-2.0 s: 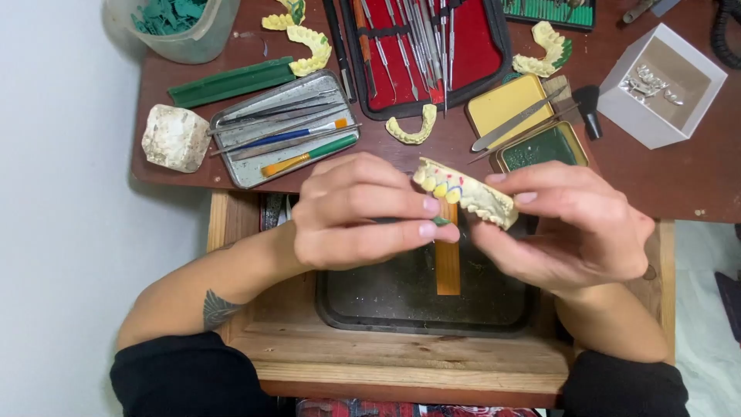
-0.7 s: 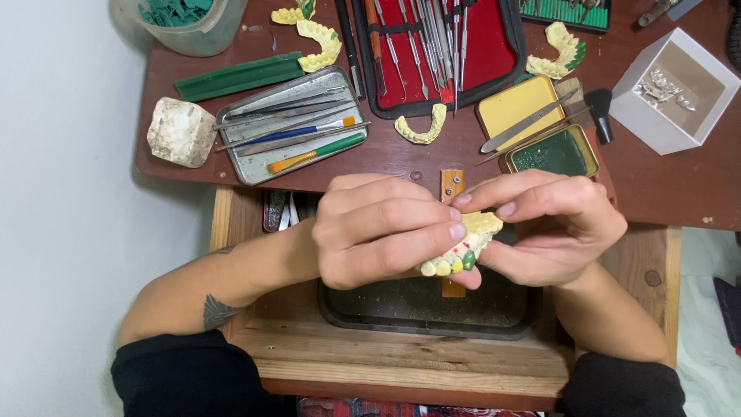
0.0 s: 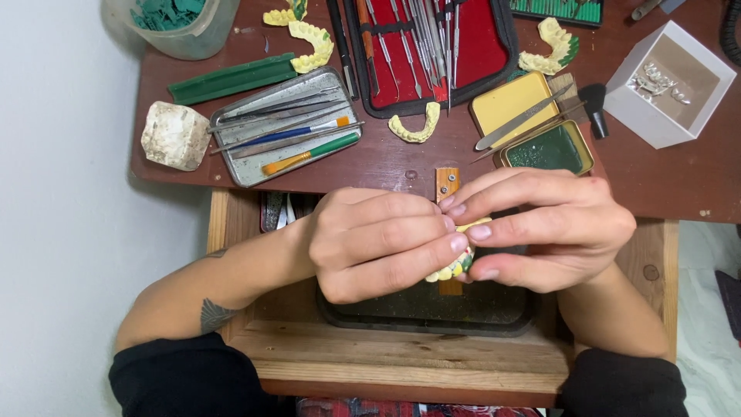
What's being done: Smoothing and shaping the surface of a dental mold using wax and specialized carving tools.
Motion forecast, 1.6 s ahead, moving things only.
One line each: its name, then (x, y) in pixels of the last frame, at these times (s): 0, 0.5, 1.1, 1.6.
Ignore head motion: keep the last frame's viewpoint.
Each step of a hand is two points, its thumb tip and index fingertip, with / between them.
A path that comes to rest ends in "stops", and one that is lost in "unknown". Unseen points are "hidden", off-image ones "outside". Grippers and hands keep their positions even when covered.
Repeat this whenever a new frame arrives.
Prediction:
small green wax tooth cap: (465, 262) (473, 259) (482, 256) (481, 254)
left hand: (449, 257)/(459, 239) (453, 262)/(462, 252) (437, 262)/(450, 258) (439, 271)/(449, 263)
right hand: (469, 275)/(474, 233) (476, 267)/(484, 233) (480, 261)/(486, 242) (475, 263)/(486, 245)

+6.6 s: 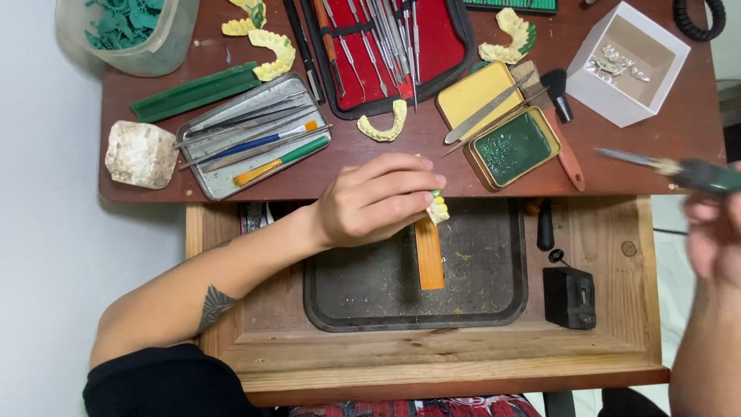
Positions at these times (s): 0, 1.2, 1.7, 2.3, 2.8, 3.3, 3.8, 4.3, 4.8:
green and blue soldering iron: (704, 176) (613, 158) (612, 158) (608, 184) (564, 203) stops
right hand: (733, 197)/(735, 170) (601, 160)/(617, 148) (600, 160)/(616, 149) (600, 196)/(614, 167) (552, 224)/(558, 192) stops

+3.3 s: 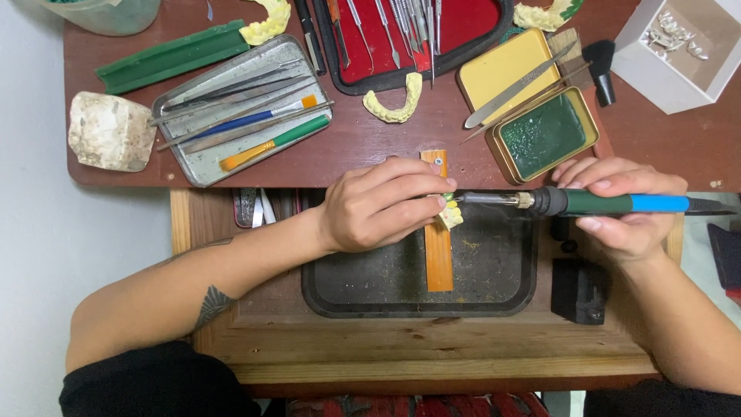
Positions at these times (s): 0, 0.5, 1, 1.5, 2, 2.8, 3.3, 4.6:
yellow dental cast with red marks: (447, 208) (447, 209) (447, 209) (447, 209) (447, 209) (447, 209) (448, 211) (426, 237)
small green wax tooth cap: (448, 198) (448, 197) (448, 198) (448, 198) (448, 197) (448, 198) (451, 208) (451, 255)
green and blue soldering iron: (595, 203) (595, 202) (596, 202) (596, 202) (595, 203) (596, 202) (611, 194) (626, 183)
left hand: (441, 212)/(442, 202) (441, 212)/(442, 202) (441, 211)/(442, 203) (441, 211)/(442, 203) (438, 210)/(440, 204) (439, 210)/(442, 204) (441, 214)/(441, 216) (434, 278)/(439, 270)
right hand: (578, 225)/(592, 191) (578, 224)/(592, 190) (581, 225)/(593, 190) (580, 225)/(595, 193) (579, 225)/(594, 191) (579, 225)/(595, 191) (607, 217)/(622, 184) (623, 205)/(637, 173)

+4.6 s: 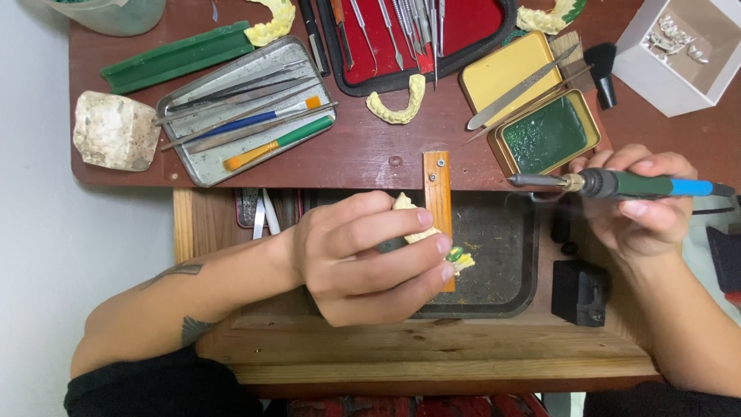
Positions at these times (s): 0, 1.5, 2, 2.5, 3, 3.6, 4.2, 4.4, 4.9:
yellow dental cast with red marks: (431, 236) (436, 282) (416, 231) (421, 257) (415, 257) (417, 266) (428, 266) (429, 277) (444, 240)
small green wax tooth cap: (455, 254) (449, 261) (430, 241) (418, 223) (415, 219) (428, 241) (427, 231) (432, 243) (432, 236)
left hand: (438, 277)/(443, 269) (419, 272)/(420, 261) (413, 242)/(407, 204) (409, 234)/(415, 190) (403, 239)/(420, 193) (410, 245)/(432, 194) (412, 252)/(403, 207) (415, 264)/(410, 216) (412, 239)/(413, 218)

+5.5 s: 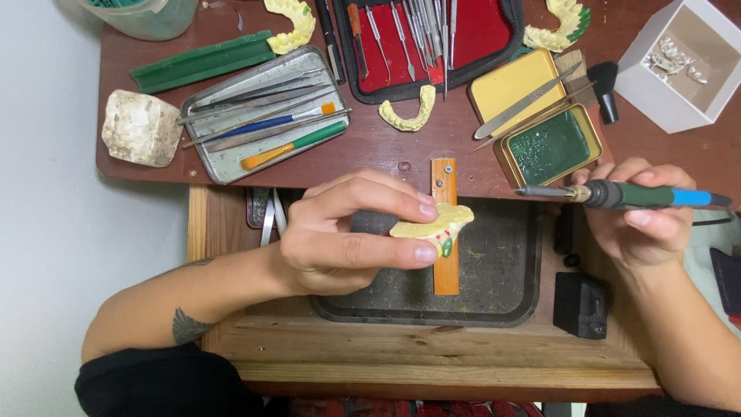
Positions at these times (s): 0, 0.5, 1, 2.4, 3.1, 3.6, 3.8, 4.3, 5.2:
yellow dental cast with red marks: (435, 227) (441, 233) (448, 242) (448, 237) (447, 220) (435, 173) (437, 194) (441, 229) (437, 234)
small green wax tooth cap: (447, 247) (448, 254) (437, 254) (432, 258) (429, 240) (418, 190) (422, 207) (427, 253) (433, 248)
green and blue soldering iron: (629, 195) (629, 195) (629, 196) (630, 196) (662, 193) (657, 195) stops
left hand: (405, 235)/(429, 246) (401, 239)/(429, 252) (416, 244)/(418, 238) (418, 249)/(416, 247) (419, 234)/(417, 230) (416, 183)/(403, 187) (413, 207)/(402, 204) (411, 248)/(406, 247) (418, 250)/(412, 241)
right hand: (629, 217)/(640, 183) (629, 218)/(640, 184) (630, 218)/(639, 187) (632, 218)/(641, 187) (666, 215)/(674, 181) (663, 216)/(670, 182) stops

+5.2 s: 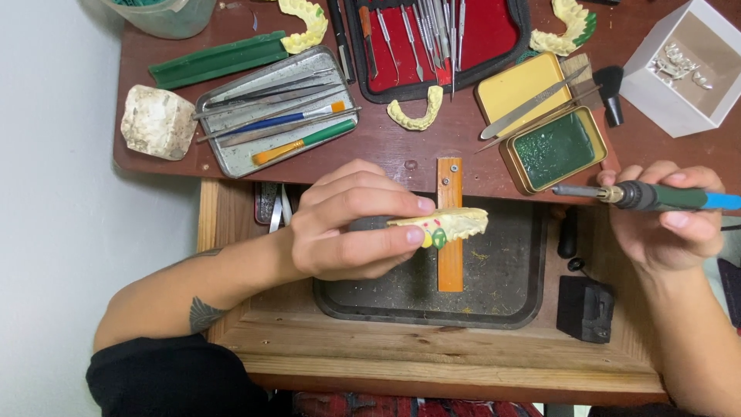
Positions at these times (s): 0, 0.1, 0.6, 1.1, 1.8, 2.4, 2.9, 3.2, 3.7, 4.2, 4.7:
yellow dental cast with red marks: (443, 225) (449, 218) (447, 212) (456, 182) (459, 180) (459, 185) (458, 187) (458, 191) stops
small green wax tooth cap: (439, 237) (434, 232) (431, 218) (444, 190) (450, 190) (449, 194) (449, 195) (447, 198) (452, 201) stops
green and blue soldering iron: (660, 197) (659, 197) (655, 194) (652, 185) (644, 185) (644, 184) (643, 184) (644, 185) (628, 219) (596, 218) (594, 218)
left hand: (424, 241)/(419, 230) (422, 227)/(416, 222) (417, 207)/(420, 204) (430, 190)/(441, 185) (438, 193)/(443, 184) (439, 195)/(443, 188) (437, 195)/(441, 188) (427, 187)/(441, 189) (430, 192)/(445, 195) (439, 200)/(448, 198) (442, 203)/(448, 198)
right hand: (665, 219)/(672, 185) (665, 219)/(670, 185) (662, 217)/(669, 184) (644, 200)/(667, 177) (633, 193)/(654, 177) (636, 191)/(655, 176) (636, 191)/(657, 176) (636, 189)/(657, 176) (616, 237)/(631, 206) (582, 242)/(595, 206) (579, 241)/(592, 207)

